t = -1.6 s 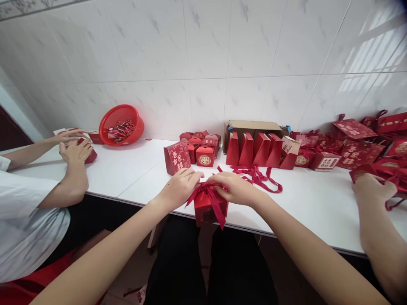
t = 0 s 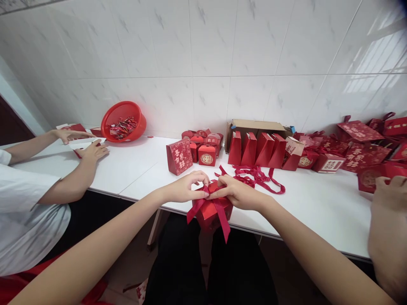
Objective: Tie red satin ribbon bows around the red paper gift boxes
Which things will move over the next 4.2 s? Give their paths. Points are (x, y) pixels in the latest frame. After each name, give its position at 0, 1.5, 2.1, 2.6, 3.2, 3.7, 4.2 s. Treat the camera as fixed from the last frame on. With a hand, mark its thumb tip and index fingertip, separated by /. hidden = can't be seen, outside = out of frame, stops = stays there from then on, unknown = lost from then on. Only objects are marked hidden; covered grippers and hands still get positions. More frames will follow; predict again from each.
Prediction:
red paper gift box: (212, 212) (213, 214) (211, 213) (211, 213) (212, 214) (215, 213) (243, 216)
red satin ribbon bow: (208, 195) (213, 195) (213, 195) (214, 195) (215, 196) (213, 195) (245, 200)
left hand: (206, 194)/(206, 191) (215, 194)/(198, 190) (213, 194)/(195, 189) (213, 195)/(196, 194) (213, 194)/(199, 194) (201, 179)/(206, 187) (205, 216)/(205, 205)
right hand: (224, 193)/(206, 199) (221, 193)/(221, 188) (228, 191)/(227, 191) (231, 190)/(229, 192) (234, 190)/(230, 192) (241, 205)/(245, 183) (253, 227)/(265, 192)

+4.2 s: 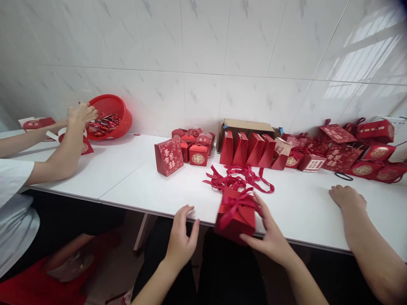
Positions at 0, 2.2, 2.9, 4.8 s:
red paper gift box: (236, 219) (326, 173) stops
red satin ribbon bow: (237, 202) (335, 159) stops
left hand: (197, 220)/(196, 208) (204, 218)/(199, 200) (245, 193)/(237, 180) unknown
right hand: (245, 230)/(256, 193) (187, 220)/(175, 215) (265, 199)/(258, 198) (200, 170)/(201, 158)

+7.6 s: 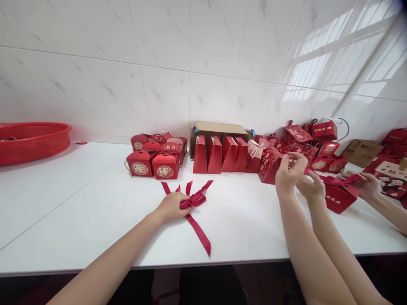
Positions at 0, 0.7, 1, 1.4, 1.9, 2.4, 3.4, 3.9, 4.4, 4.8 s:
bunch of red satin ribbons: (191, 200) (189, 200) (187, 200) (154, 195) (107, 196) (98, 194) (99, 200) stops
red satin ribbon: (199, 232) (198, 231) (193, 230) (178, 232) (163, 237) (246, 248) (246, 240) (244, 241) (243, 241) (257, 242)
red gift box with cord handle: (165, 167) (165, 167) (165, 167) (165, 167) (165, 167) (165, 167) (197, 199) (203, 210) (211, 211) (211, 210)
left hand: (194, 207)/(189, 209) (193, 207)/(185, 211) (189, 207)/(180, 208) (154, 201)/(148, 205) (105, 203)/(100, 207) (123, 192)/(104, 180) (188, 202)/(193, 178) (194, 197)/(200, 186) (203, 207)/(194, 209) (189, 173)/(180, 168)
right hand: (277, 159)/(275, 155) (198, 232)/(196, 220) (189, 286)/(192, 236) (206, 271)/(196, 250) (225, 262)/(214, 263) (257, 168)/(257, 169) (220, 183)/(224, 180) (216, 191)/(211, 187) (226, 179)/(229, 178) (253, 215)/(229, 193)

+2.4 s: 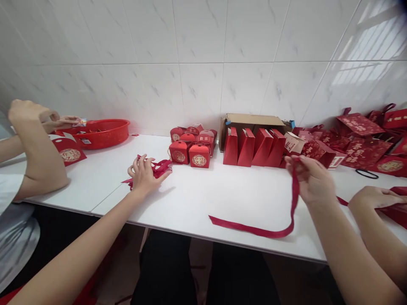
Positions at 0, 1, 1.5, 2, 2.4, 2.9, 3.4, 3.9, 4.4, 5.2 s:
red satin ribbon: (280, 234) (280, 227) (280, 227) (279, 226) (296, 229) (291, 226) (302, 242) (306, 253) (296, 251) (268, 206)
red gift box with cord handle: (200, 157) (232, 183) (238, 192) (247, 193) (247, 192) (247, 194) (252, 203) (248, 204) stops
left hand: (169, 171)/(156, 160) (223, 184)/(227, 164) (229, 181)/(234, 172) (238, 189)/(230, 190) (226, 158)/(216, 154) (236, 189)/(236, 171) (244, 188)/(248, 186) (244, 192)/(248, 187) (244, 192)/(247, 191) (240, 163)/(240, 157)
right hand: (298, 157)/(299, 158) (255, 170)/(258, 168) (250, 177)/(245, 173) (262, 167)/(265, 166) (292, 203)/(265, 180) (272, 166)/(272, 177) (272, 195)/(283, 213) (267, 197)/(277, 217) (264, 196)/(273, 214) (265, 167)/(262, 162)

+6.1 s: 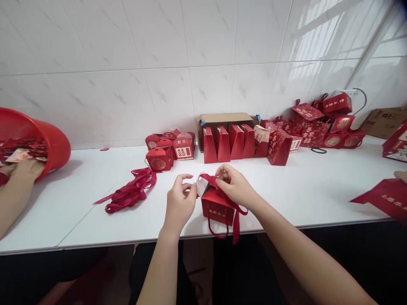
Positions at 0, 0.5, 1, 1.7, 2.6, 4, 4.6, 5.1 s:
red satin ribbon: (234, 208) (235, 208) (241, 212) (245, 218) (241, 197) (233, 193) (218, 189) (220, 186)
left hand: (197, 183)/(194, 180) (199, 185)/(195, 180) (202, 188)/(197, 180) (205, 187)/(200, 180) (200, 180)/(198, 180) (195, 193)/(191, 200) (192, 207)/(191, 198) (155, 187)/(160, 182)
right hand: (218, 181)/(217, 178) (216, 183)/(216, 178) (216, 183)/(204, 179) (216, 184)/(204, 184) (244, 189)/(241, 190) (242, 192)/(245, 192) (238, 196)/(226, 200) (253, 174)/(251, 176)

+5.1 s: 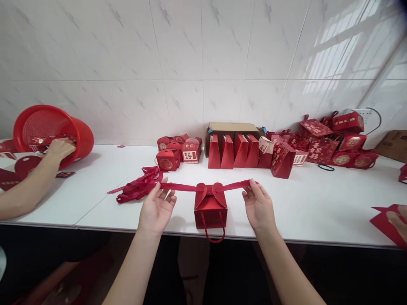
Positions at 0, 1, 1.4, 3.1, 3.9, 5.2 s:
red satin ribbon: (219, 188) (216, 185) (216, 186) (209, 193) (210, 195) (224, 187)
left hand: (162, 183)/(167, 178) (188, 132)/(193, 135) (200, 130)/(196, 133) unknown
right hand: (251, 181)/(249, 183) (227, 133)/(223, 137) (218, 133)/(216, 131) (269, 178)/(267, 180) (223, 195)/(234, 200) (234, 191)/(231, 191)

